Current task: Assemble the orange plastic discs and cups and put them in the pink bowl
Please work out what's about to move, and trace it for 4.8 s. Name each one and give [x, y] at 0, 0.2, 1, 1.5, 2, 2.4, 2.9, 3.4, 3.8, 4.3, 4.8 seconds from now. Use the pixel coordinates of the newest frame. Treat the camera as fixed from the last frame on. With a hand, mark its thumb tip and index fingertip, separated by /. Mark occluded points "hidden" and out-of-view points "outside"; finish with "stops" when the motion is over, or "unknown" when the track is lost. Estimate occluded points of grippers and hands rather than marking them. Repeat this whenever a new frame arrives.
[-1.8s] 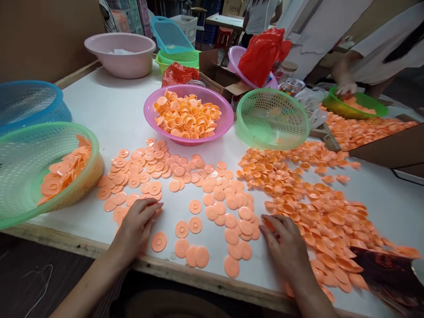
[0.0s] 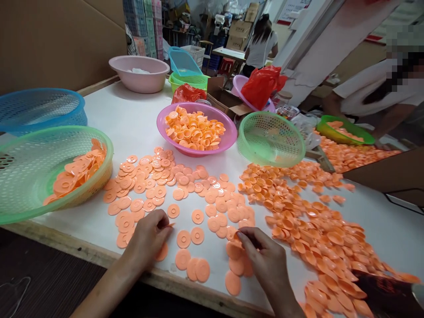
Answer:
orange plastic cup: [237, 236] [219, 221] [201, 211] [199, 209] hidden hidden hidden hidden hidden hidden hidden
orange plastic disc: [173, 211] [173, 211] [199, 216] [197, 215] hidden hidden hidden hidden hidden hidden hidden
orange plastic cup: hidden hidden hidden hidden hidden hidden [258, 197] [197, 199] [192, 199] [192, 195] hidden
left hand: [169, 225]/[166, 228] [169, 227]/[167, 235] [196, 213]/[195, 216] [196, 212]/[193, 219] [188, 198]/[190, 194] [183, 190]/[187, 187] [179, 188]/[187, 186] [179, 198]/[184, 199] [185, 199]/[189, 205] [191, 196]/[189, 203] [178, 195]/[181, 196]
right hand: [241, 232]/[239, 235] [221, 217]/[218, 222] [205, 213]/[203, 218] [203, 212]/[201, 218] [236, 139]/[236, 137] [259, 197]/[259, 197] [259, 196]/[258, 194] [200, 198]/[198, 198] [199, 198]/[196, 200] [197, 198]/[195, 200] [231, 144]/[229, 148]

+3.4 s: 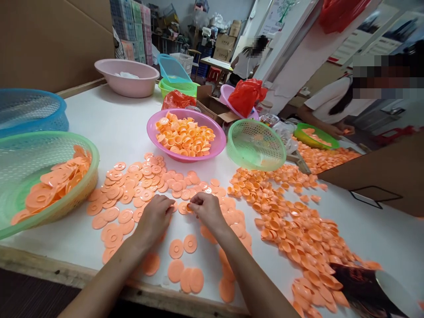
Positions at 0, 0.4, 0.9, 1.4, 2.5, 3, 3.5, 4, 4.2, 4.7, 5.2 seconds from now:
orange plastic disc: hidden hidden hidden [171, 206] [181, 215] [184, 214] hidden hidden hidden hidden hidden
orange plastic disc: hidden hidden hidden hidden hidden hidden [163, 228] [181, 219] [183, 216] stops
orange plastic cup: hidden hidden hidden hidden hidden hidden hidden [237, 191] [201, 207] [188, 214] [184, 213]
left hand: [171, 206]/[176, 207] [177, 206]/[181, 213] [183, 203]/[181, 211] [169, 203]/[173, 203] [180, 213]/[182, 215] [181, 208]/[178, 216] [159, 214]/[163, 214] [178, 212]/[182, 209] [178, 218]/[182, 214] [181, 217]/[183, 217] [181, 213]/[184, 214]
right hand: [193, 205]/[190, 205] [191, 204]/[188, 207] [189, 205]/[187, 207] [221, 151]/[219, 154] [190, 212]/[188, 214] [186, 210]/[185, 214] [229, 162]/[227, 158] [233, 190]/[234, 188] [200, 201]/[203, 204] [190, 211]/[190, 215] [188, 213]/[189, 218]

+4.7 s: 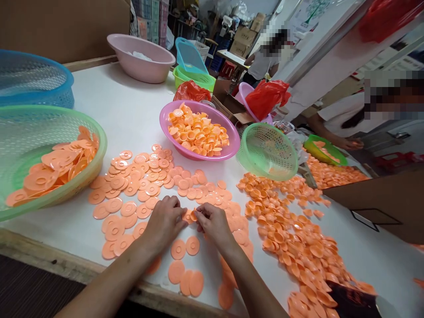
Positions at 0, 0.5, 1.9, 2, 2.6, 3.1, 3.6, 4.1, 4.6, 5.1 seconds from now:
orange plastic disc: hidden hidden [184, 221] [182, 220] [182, 221] [176, 225] [175, 220] [174, 222] hidden hidden
orange plastic cup: hidden hidden [265, 213] [253, 207] [185, 219] [179, 222] [176, 217] [175, 218] hidden hidden
orange plastic disc: [178, 249] [178, 249] [178, 249] [178, 249] [178, 249] [178, 249] [178, 249] [178, 249] [180, 250] [177, 226]
left hand: [185, 217]/[187, 217] [187, 213]/[189, 215] [184, 219]/[185, 219] [183, 220]/[185, 214] [181, 222]/[183, 224] [178, 212]/[178, 220] [173, 218]/[173, 222] [175, 217]/[169, 225] [173, 247]/[183, 242] [179, 228]/[180, 219]
right hand: [197, 212]/[196, 217] [194, 214]/[194, 220] [263, 211]/[261, 211] [257, 211]/[257, 214] [189, 221]/[189, 221] [184, 222]/[186, 223] [180, 222]/[180, 225] [176, 221]/[177, 225] [244, 165]/[242, 160] [268, 230]/[265, 232]

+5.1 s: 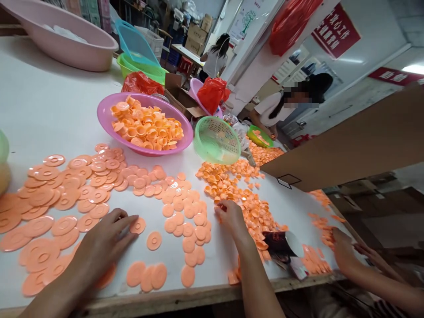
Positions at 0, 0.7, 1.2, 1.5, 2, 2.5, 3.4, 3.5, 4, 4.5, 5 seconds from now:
orange plastic disc: [138, 226] [138, 226] [142, 223] [170, 156] hidden hidden hidden hidden hidden hidden hidden
orange plastic cup: [217, 204] [141, 221] [144, 218] [169, 154] hidden hidden hidden hidden hidden hidden hidden
orange plastic disc: [154, 240] [154, 240] [154, 240] [154, 240] [147, 225] [148, 227] [148, 221] [164, 180] hidden hidden hidden
orange plastic cup: hidden hidden hidden hidden [223, 222] [150, 223] [149, 218] [164, 178] hidden hidden hidden
orange plastic disc: [136, 273] [136, 273] [136, 273] [136, 273] [136, 273] [136, 273] [136, 273] [136, 273] [143, 235] [143, 236] [141, 225]
orange plastic cup: hidden hidden hidden hidden hidden hidden hidden hidden [210, 188] [198, 193] [156, 220]
left hand: [138, 228]/[141, 218] [136, 225]/[142, 220] [139, 219]/[137, 225] [137, 220]/[141, 222] [148, 228]/[154, 220] [145, 228]/[149, 226] [142, 219]/[142, 225] [139, 229]/[141, 231] [139, 238]/[144, 232] [142, 237]/[145, 231] [136, 221]/[139, 223]
right hand: [222, 206]/[221, 209] [144, 225]/[137, 231] [145, 227]/[138, 236] [174, 161]/[172, 164] [225, 219]/[225, 221] [154, 220]/[153, 221] [151, 209]/[155, 210] [164, 177]/[167, 179] [214, 190]/[212, 187] [203, 193]/[194, 188] [161, 218]/[161, 218]

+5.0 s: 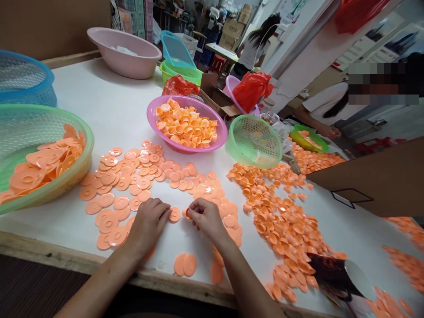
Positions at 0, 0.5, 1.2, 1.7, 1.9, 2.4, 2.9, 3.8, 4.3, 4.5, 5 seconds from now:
orange plastic cup: [187, 213] [176, 213] [174, 205] hidden hidden hidden hidden hidden hidden hidden hidden
orange plastic cup: hidden hidden hidden hidden hidden hidden hidden [244, 222] [182, 183] [169, 181] [167, 181]
left hand: [170, 211]/[172, 213] [171, 212]/[175, 211] [171, 208]/[174, 211] [162, 158]/[166, 152] [165, 164]/[168, 153] [168, 204]/[161, 177] [173, 211]/[176, 187] [174, 191]/[177, 183] [163, 186]/[164, 178] stops
right hand: [192, 212]/[192, 212] [180, 213]/[180, 215] [176, 210]/[176, 214] [224, 130]/[224, 126] [196, 174]/[192, 165] [188, 181]/[186, 171] [225, 210]/[220, 199] [243, 217]/[244, 219] [181, 178]/[184, 181] [166, 176]/[170, 179] [169, 181]/[169, 180]

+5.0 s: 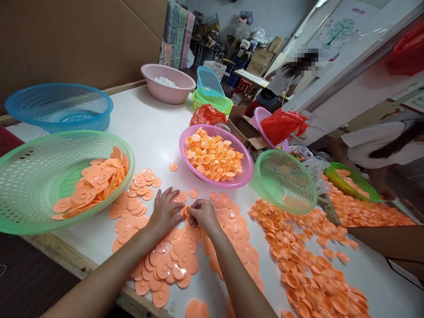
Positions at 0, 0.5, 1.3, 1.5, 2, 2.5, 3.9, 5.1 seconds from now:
orange plastic disc: [184, 212] [187, 208] [247, 225] [261, 191] [240, 201] [244, 234] hidden hidden
orange plastic cup: [188, 211] [188, 207] [249, 225] [264, 193] [244, 201] [247, 234] hidden hidden
orange plastic disc: hidden hidden hidden hidden hidden [205, 203] [186, 203] [186, 202]
orange plastic cup: hidden hidden hidden hidden hidden hidden [284, 248] [187, 200]
left hand: [182, 213]/[184, 207] [184, 207]/[186, 212] [184, 181]/[184, 172] [185, 199]/[188, 189] [207, 208]/[208, 204] [244, 242]/[247, 227] [184, 203]/[182, 198] [183, 200]/[185, 202]
right hand: [189, 211]/[190, 210] [189, 211]/[189, 210] [248, 217]/[248, 221] [267, 193]/[264, 195] [249, 198]/[243, 198] [249, 236]/[246, 221] [287, 249]/[283, 247] [191, 201]/[186, 205]

